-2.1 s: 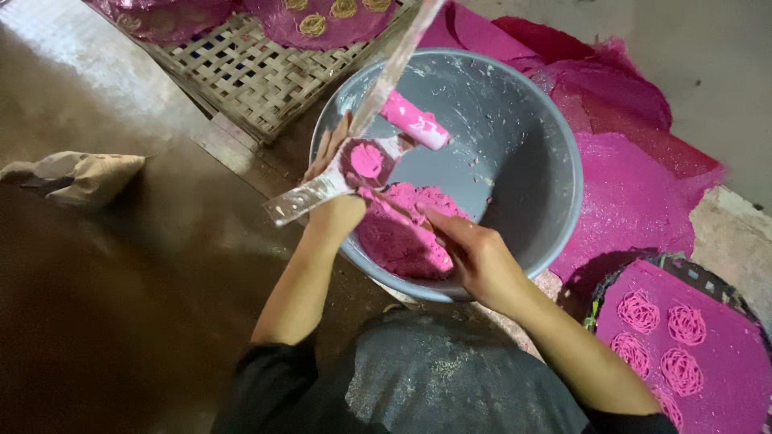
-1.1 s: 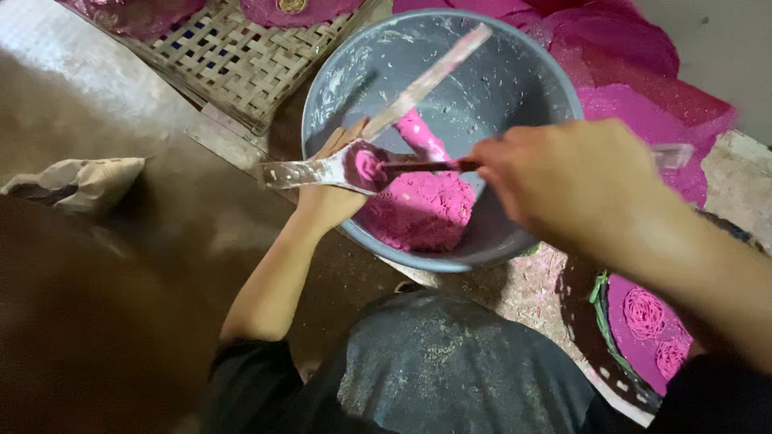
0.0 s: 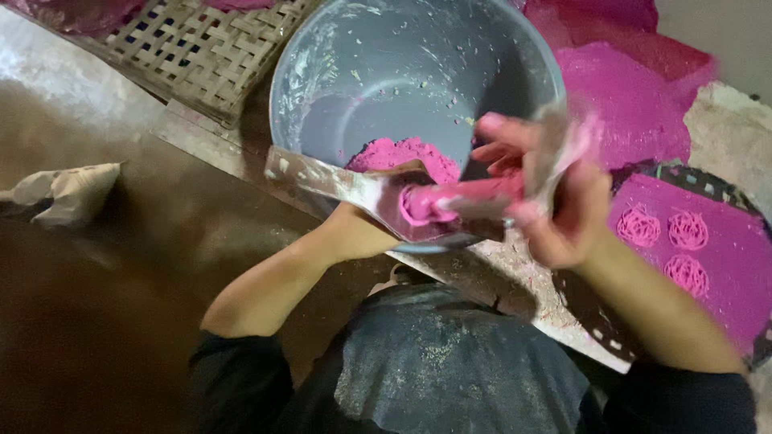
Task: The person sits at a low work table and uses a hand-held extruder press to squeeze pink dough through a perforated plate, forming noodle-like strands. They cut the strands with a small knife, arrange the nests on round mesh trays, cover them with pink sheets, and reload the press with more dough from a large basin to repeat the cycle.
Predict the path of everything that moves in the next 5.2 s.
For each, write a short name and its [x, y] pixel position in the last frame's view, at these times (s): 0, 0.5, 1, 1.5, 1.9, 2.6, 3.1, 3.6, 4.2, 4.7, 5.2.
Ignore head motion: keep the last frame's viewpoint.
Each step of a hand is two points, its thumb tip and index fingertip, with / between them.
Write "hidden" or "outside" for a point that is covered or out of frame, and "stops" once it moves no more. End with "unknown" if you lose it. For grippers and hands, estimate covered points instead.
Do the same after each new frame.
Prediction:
wooden hand extruder press: [440, 199] [464, 184] outside outside [748, 364] [700, 328] [698, 327] [689, 312] [724, 331] [715, 296] [724, 295]
round woven tray with green ties: [682, 259] [682, 259] [682, 259] [618, 250] [676, 265] stops
left hand: [431, 234]/[431, 194] [445, 222]/[466, 173] [544, 282]/[510, 230] [536, 201]/[536, 167] [700, 243]/outside [630, 208]/[658, 215] [636, 205]/[663, 213] [606, 215]/[622, 243] [663, 222]/[696, 221] [664, 185]/[685, 199] [666, 181]/[686, 196]
right hand: [512, 191]/[580, 112] [537, 252]/[535, 156] outside/[759, 346] outside/[770, 364] outside/[689, 392] [758, 378]/[686, 398] [752, 374]/[692, 398] [761, 368]/[691, 363] outside/[691, 369] outside/[714, 356] outside/[726, 359]

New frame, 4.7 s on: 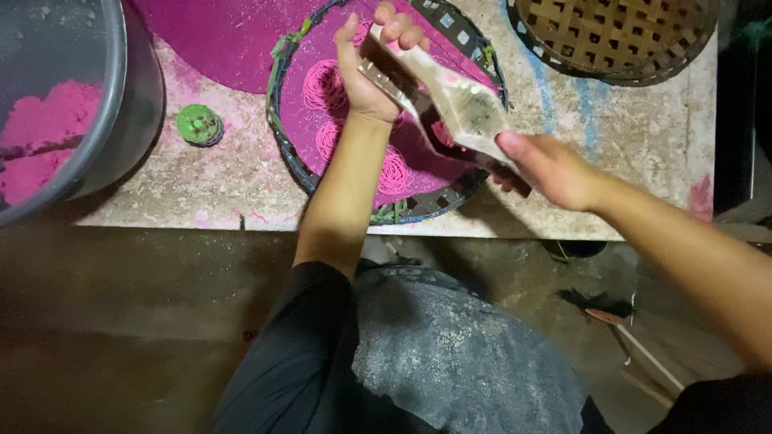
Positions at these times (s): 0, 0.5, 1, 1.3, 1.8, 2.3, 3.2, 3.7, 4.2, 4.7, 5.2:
wooden hand extruder press: [458, 118] [461, 114] [479, 109] [488, 110] [479, 129] [482, 97] [492, 74] [541, 71] [631, 213] [650, 201] [644, 205]
round pink mesh sheet: [223, 36] [223, 36] [223, 36] [223, 36] [223, 36] [223, 36] [223, 36] [223, 36] [223, 36] outside [307, 22]
left hand: [351, 18]/[379, 26] [359, 13]/[387, 22] [392, 10]/[436, 19] [424, 93]/[435, 101] [386, 1]/[447, 5] outside/[420, 14] [431, 13]/[459, 43] [426, 107]/[445, 82] [263, 24]/outside [266, 68]/[259, 61] unknown
right hand: [513, 135]/[504, 175] [509, 131]/[501, 174] [524, 133]/[509, 167] [530, 137]/[514, 168] [532, 149]/[496, 182] [520, 117]/[515, 165] [528, 93]/[520, 127] [566, 113]/[528, 130] [633, 260]/[603, 221] [648, 246]/[603, 213] [636, 247]/[599, 214]

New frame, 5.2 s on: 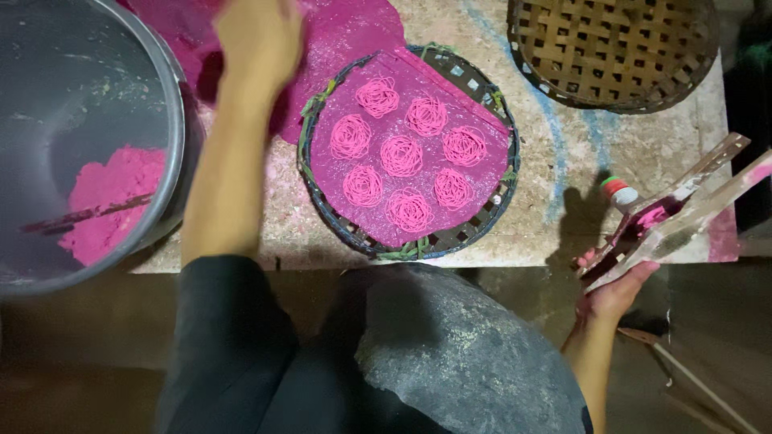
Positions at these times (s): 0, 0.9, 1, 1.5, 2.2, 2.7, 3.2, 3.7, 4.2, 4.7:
wooden hand extruder press: [666, 224] [564, 154] [482, 164] [382, 163] [402, 147] [400, 130] [338, 249] [295, 300] [149, 187] [91, 198]
round pink mesh sheet: [330, 82] [405, 141] stops
right hand: [662, 267]/[620, 234] [594, 200]/[544, 200] [540, 187]/[501, 208] [425, 173]/[436, 184] [439, 152]/[462, 167] [443, 144]/[460, 157] [422, 279]/[414, 207] [418, 313]/[427, 276] [155, 107]/[99, 93] [66, 144]/[15, 118]

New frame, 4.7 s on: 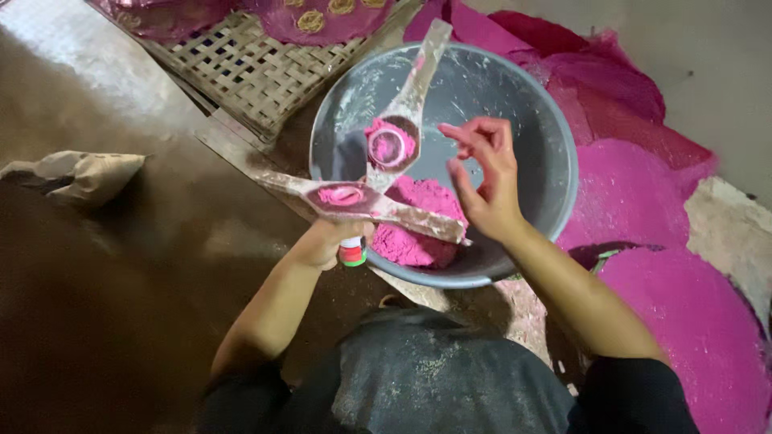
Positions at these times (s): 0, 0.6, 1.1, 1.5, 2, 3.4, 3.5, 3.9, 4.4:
wooden hand extruder press: [365, 187] [378, 180] [408, 197] [375, 186] [343, 180] [345, 162] [370, 172] [409, 194] [409, 185]
long thin dough knife: [434, 231] [434, 231] [434, 231] [420, 229] [408, 226] [471, 230] [479, 215] [481, 191] [485, 188]
left hand: [365, 229]/[369, 218] [400, 211]/[392, 183] [426, 224]/[384, 149] [404, 210]/[346, 136] [378, 186]/[349, 158] [375, 167]/[343, 126] [388, 183]/[366, 139] [422, 217]/[424, 181] [419, 216]/[419, 172]
right hand: [443, 168]/[438, 136] [476, 126]/[468, 118] [439, 150]/[434, 131] [443, 174]/[433, 165] [457, 239]/[460, 233] [497, 235]/[483, 227] [516, 223]/[498, 219] [463, 208]/[462, 202] [451, 205]/[450, 198]

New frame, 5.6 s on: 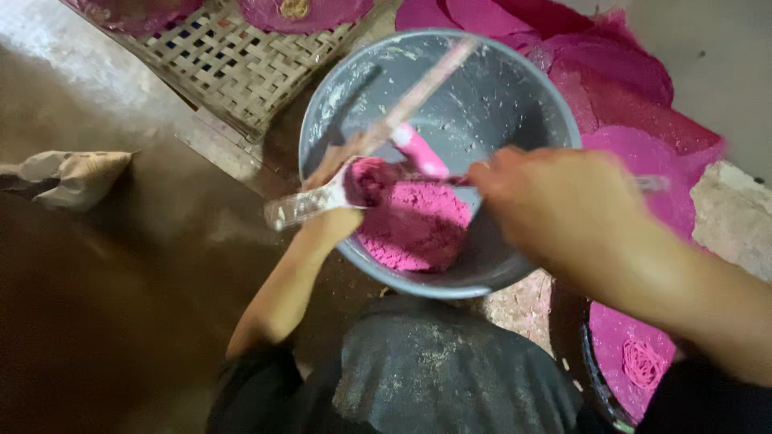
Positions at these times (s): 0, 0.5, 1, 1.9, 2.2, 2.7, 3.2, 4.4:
wooden hand extruder press: [368, 178] [381, 180] [367, 169] [341, 122] [379, 149] [403, 228] [449, 196] [681, 317]
long thin dough knife: [464, 181] [467, 186] [452, 181] [393, 195] [424, 239] stops
left hand: [385, 192]/[368, 134] [383, 192]/[385, 138] [374, 175]/[375, 143] [356, 141]/[333, 98] [382, 191]/[393, 179] [420, 257]/[425, 219] [443, 235]/[455, 194] [617, 215]/[652, 207]
right hand: [486, 197]/[482, 187] [451, 202]/[444, 190] [450, 195]/[443, 177] [421, 228]/[408, 200] [445, 181]/[433, 129] [460, 253]/[451, 237] [504, 272]/[463, 234] [741, 378]/[680, 379]

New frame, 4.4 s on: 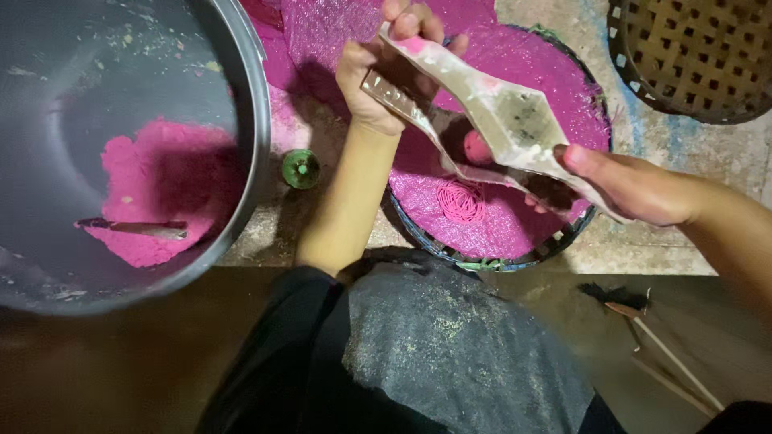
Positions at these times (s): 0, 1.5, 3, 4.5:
wooden hand extruder press: [495, 127] [493, 110] [693, 162] [463, 113]
left hand: [364, 53]/[392, 17] [410, 93]/[432, 94] [321, 137]/[321, 118] [346, 14]/[383, 29]
right hand: [570, 156]/[542, 174] [554, 144]/[524, 167] [595, 242]/[597, 246] [513, 146]/[514, 179]

